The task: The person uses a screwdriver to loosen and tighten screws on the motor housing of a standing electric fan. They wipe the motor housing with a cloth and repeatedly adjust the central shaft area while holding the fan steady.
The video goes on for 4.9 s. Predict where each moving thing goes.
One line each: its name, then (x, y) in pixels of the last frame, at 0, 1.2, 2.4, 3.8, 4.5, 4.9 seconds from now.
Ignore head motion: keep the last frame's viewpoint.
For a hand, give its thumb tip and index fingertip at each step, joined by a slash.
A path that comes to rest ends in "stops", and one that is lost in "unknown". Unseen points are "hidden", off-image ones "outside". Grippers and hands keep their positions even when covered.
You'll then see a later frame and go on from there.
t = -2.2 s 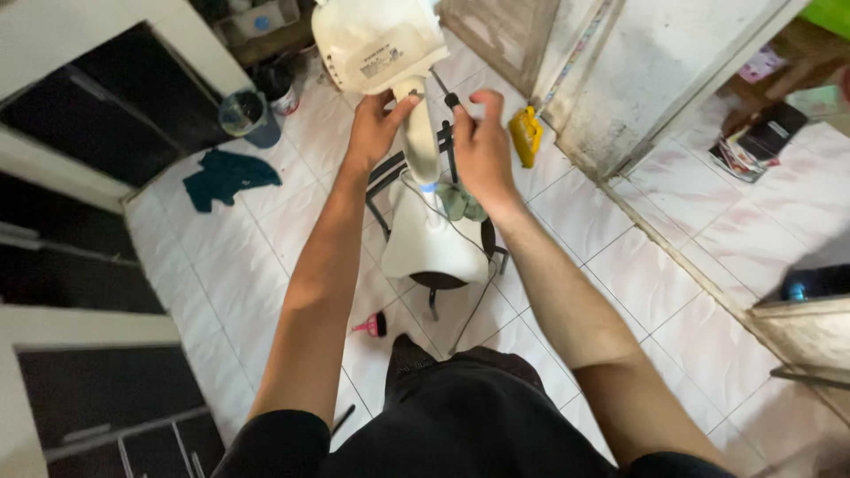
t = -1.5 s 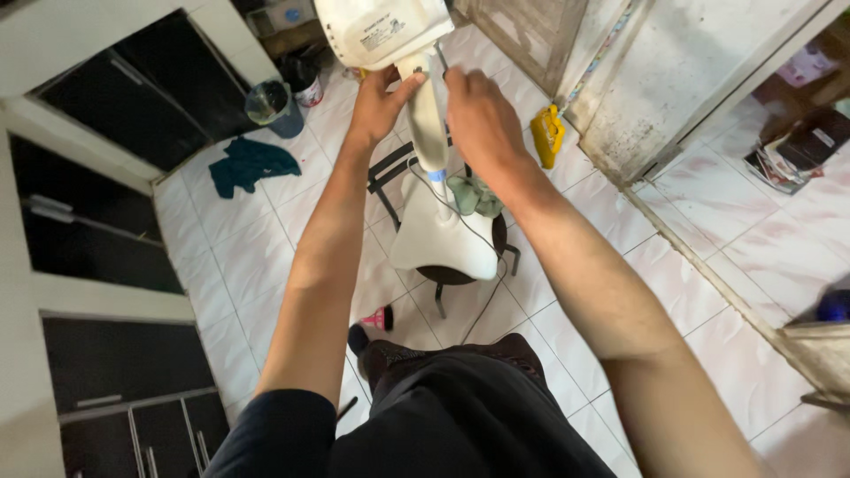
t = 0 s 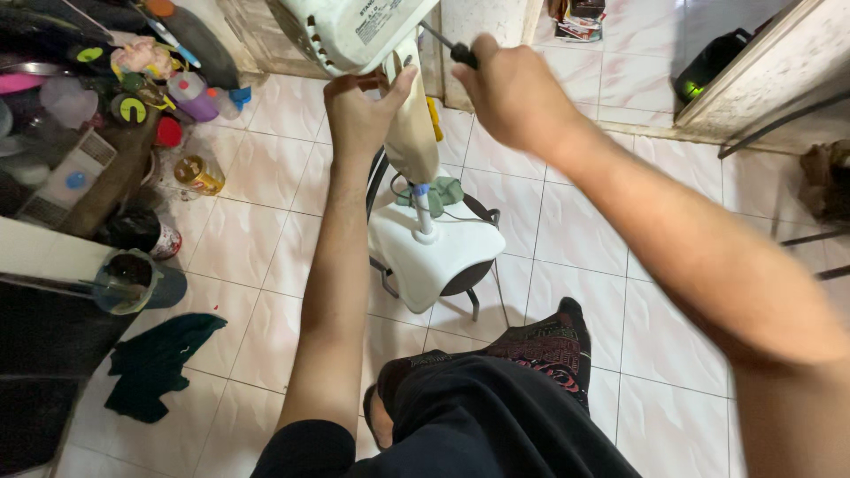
black-handled screwdriver: (460, 52) (456, 54) (452, 67) (455, 88) (460, 79) (456, 57)
white standing fan without blades: (412, 126) (402, 124) (420, 123) (421, 96) (421, 96) (417, 115)
left hand: (411, 73)/(388, 61) (408, 69)/(389, 67) (406, 85)/(388, 69) (451, 105)/(479, 82) (427, 122)/(434, 120) (427, 112)/(386, 80)
right hand: (475, 71)/(469, 41) (466, 54)/(462, 81) (464, 76)/(468, 66) (472, 110)/(493, 90) (469, 114)/(477, 77) (457, 72)/(486, 72)

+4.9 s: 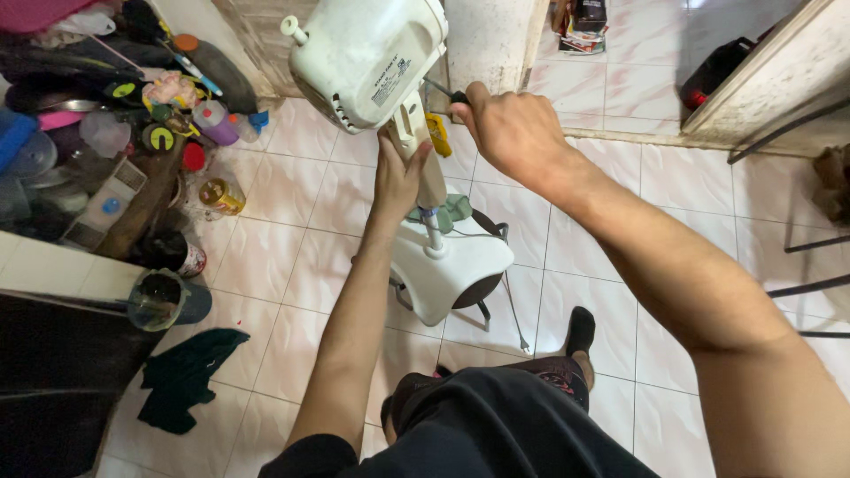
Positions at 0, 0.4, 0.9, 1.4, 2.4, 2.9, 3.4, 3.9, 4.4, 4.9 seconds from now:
black-handled screwdriver: (456, 96) (457, 98) (515, 73) (392, 101) (422, 26) (383, 2) (398, 16) (461, 74) (490, 71) (481, 53)
light green cloth: (452, 211) (452, 211) (452, 211) (452, 211) (452, 211) (452, 211) (452, 211) (452, 211) (418, 218) (474, 179)
white standing fan without blades: (418, 157) (420, 158) (427, 137) (415, 131) (429, 129) (424, 130) (417, 137) (384, 188) stops
left hand: (430, 143)/(392, 113) (431, 145)/(393, 114) (376, 133)/(322, 113) (412, 125)/(351, 121) (327, 115)/(313, 92) (371, 78)/(310, 77) (371, 76)/(323, 63) (432, 191)/(438, 190) (442, 201)/(432, 191) (470, 200)/(461, 201)
right hand: (456, 109)/(484, 108) (462, 93)/(472, 105) (532, 74)/(515, 110) (394, 85)/(395, 119) (432, 24)/(389, 21) outside/(354, 12) (406, 20)/(376, 29) (462, 78)/(449, 90) (495, 75)/(481, 87) (484, 54)/(491, 77)

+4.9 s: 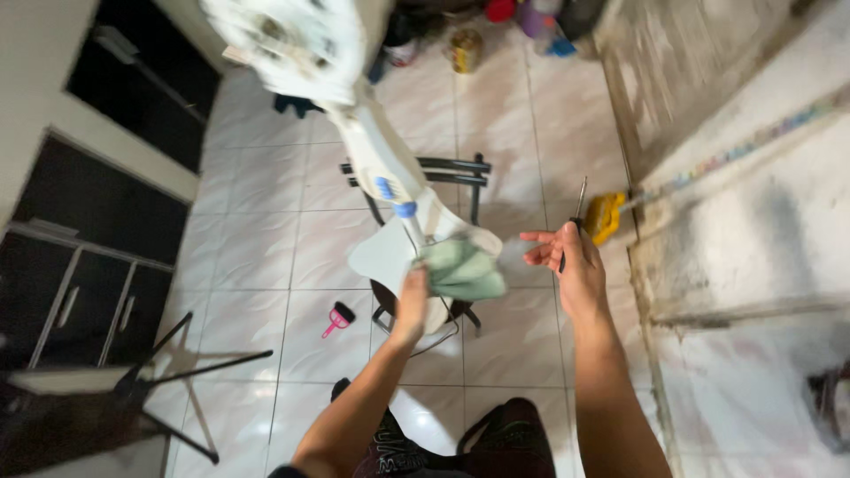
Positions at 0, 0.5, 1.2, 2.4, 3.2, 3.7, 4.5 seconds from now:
black-handled screwdriver: (576, 223) (429, 40) (346, 32) (335, 30) (337, 36) (345, 21) (325, 32)
light green cloth: (462, 268) (282, 47) (228, 26) (174, 166) (137, 143) (239, 80) (292, 161)
white standing fan without blades: (379, 157) (379, 157) (369, 169) (370, 174) stops
left hand: (423, 266)/(431, 259) (291, 132)/(235, 63) (275, 145)/(259, 101) (231, 205)/(200, 175) (107, 161)/(93, 108) (237, 92)/(215, 39) (246, 151)/(259, 136)
right hand: (573, 227)/(550, 247) (421, 65)/(402, 16) (324, 45)/outside (316, 48)/(299, 23) (320, 50)/(300, 26) (330, 43)/(298, 14) (305, 47)/(289, 18)

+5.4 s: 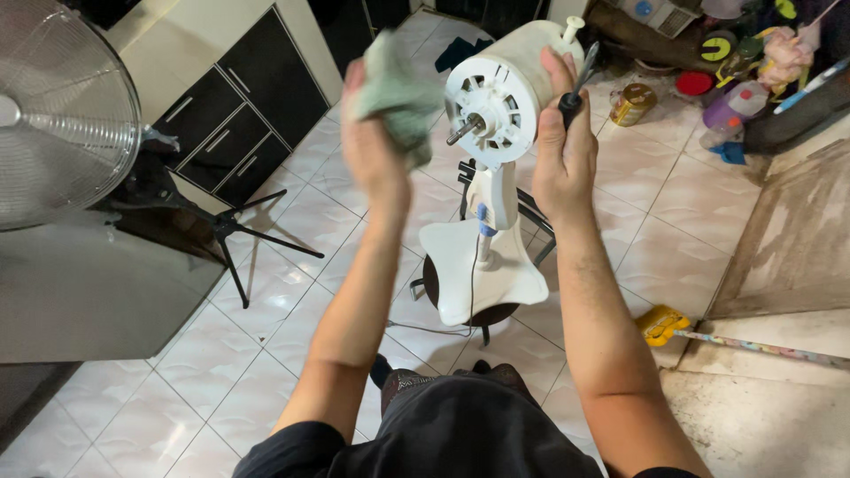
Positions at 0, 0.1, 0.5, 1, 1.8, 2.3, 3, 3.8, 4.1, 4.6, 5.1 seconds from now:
black-handled screwdriver: (571, 101) (567, 103) (566, 96) (569, 96) (578, 88) (594, 78) (576, 91) (537, 96) (519, 102) (534, 99) (543, 138)
light green cloth: (398, 98) (461, 64) (419, 211) (479, 194) (422, 179) (533, 148) (506, 215) (461, 120) (405, 163) (425, 173) (424, 118)
white standing fan without blades: (494, 191) (495, 195) (493, 193) (495, 182) (492, 194) (490, 178) (483, 190) (492, 185) (487, 185) (485, 191) (467, 191)
left hand: (366, 120)/(362, 80) (439, 119)/(427, 73) (395, 191)/(403, 180) (465, 225)/(489, 198) (395, 187)/(401, 168) (511, 207)/(528, 173) (473, 254)/(493, 247) (448, 130)/(442, 103) (438, 105)/(432, 109) (424, 118)/(425, 143) (431, 116)/(429, 89)
right hand: (550, 108)/(546, 79) (551, 112)/(539, 92) (549, 106)/(549, 57) (552, 105)/(551, 55) (565, 102)/(551, 58) (582, 105)/(557, 109) (577, 101)/(546, 116) (521, 104)/(538, 51) (508, 110)/(528, 51) (518, 110)/(532, 56) (491, 146)/(540, 98)

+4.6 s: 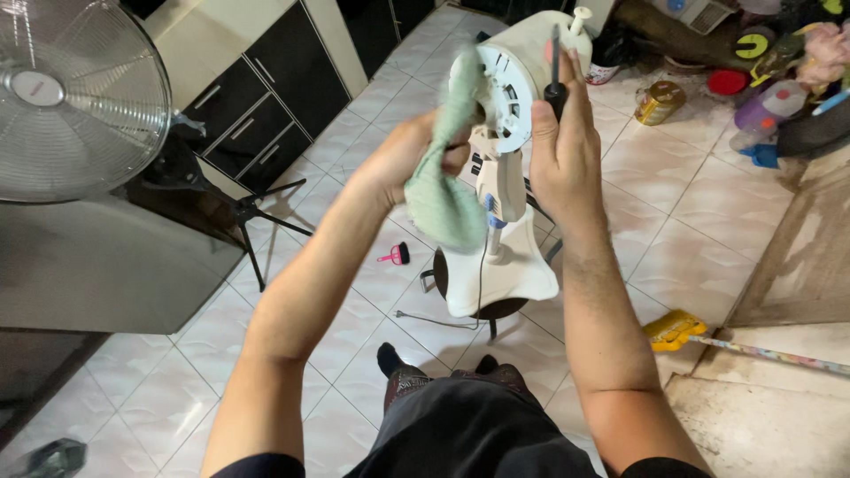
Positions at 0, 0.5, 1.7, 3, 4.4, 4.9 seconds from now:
black-handled screwdriver: (555, 92) (564, 133) (604, 122) (601, 120) (593, 125) (583, 123)
light green cloth: (445, 166) (447, 112) (448, 95) (435, 130) (413, 91) (526, 15)
left hand: (446, 111)/(446, 136) (454, 110)/(453, 83) (442, 103)/(443, 56) (429, 96)/(435, 98) (389, 89)/(418, 77) (500, 27)/(528, 28)
right hand: (538, 103)/(555, 49) (511, 140)/(563, 92) (572, 122)/(590, 86) (570, 125)/(575, 104) (562, 130)/(559, 121) (566, 131)/(565, 103)

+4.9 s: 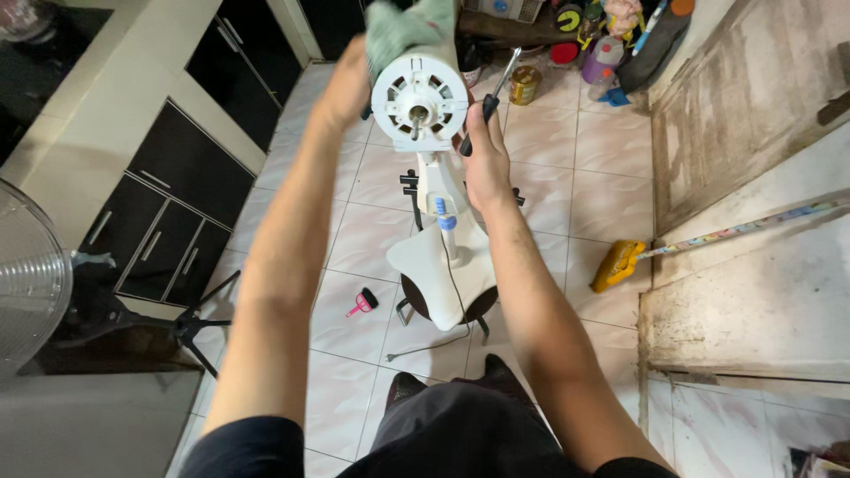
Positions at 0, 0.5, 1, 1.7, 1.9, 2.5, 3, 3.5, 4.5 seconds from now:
black-handled screwdriver: (490, 102) (497, 101) (496, 101) (495, 95) (487, 94) (490, 102) (499, 89) (540, 132) (547, 164)
light green cloth: (409, 29) (380, 66) (431, 177) (433, 190) (417, 197) (423, 215) (419, 188) (442, 154) (425, 211)
white standing fan without blades: (440, 183) (439, 178) (439, 174) (429, 170) (431, 172) (430, 178) (435, 164) (420, 178) (420, 178)
left hand: (391, 45)/(414, 40) (379, 110)/(383, 82) (433, 192)/(425, 167) (442, 194)/(401, 171) (415, 193)/(396, 176) (392, 196)/(411, 190) (424, 185)/(410, 173) (446, 175)/(467, 156) (433, 218)/(435, 212)
right hand: (479, 112)/(468, 92) (485, 109)/(473, 93) (486, 111)/(473, 96) (484, 102)/(471, 97) (478, 102)/(462, 101) (479, 112)/(468, 108) (490, 97)/(478, 107) (535, 134)/(517, 133) (543, 163)/(526, 174)

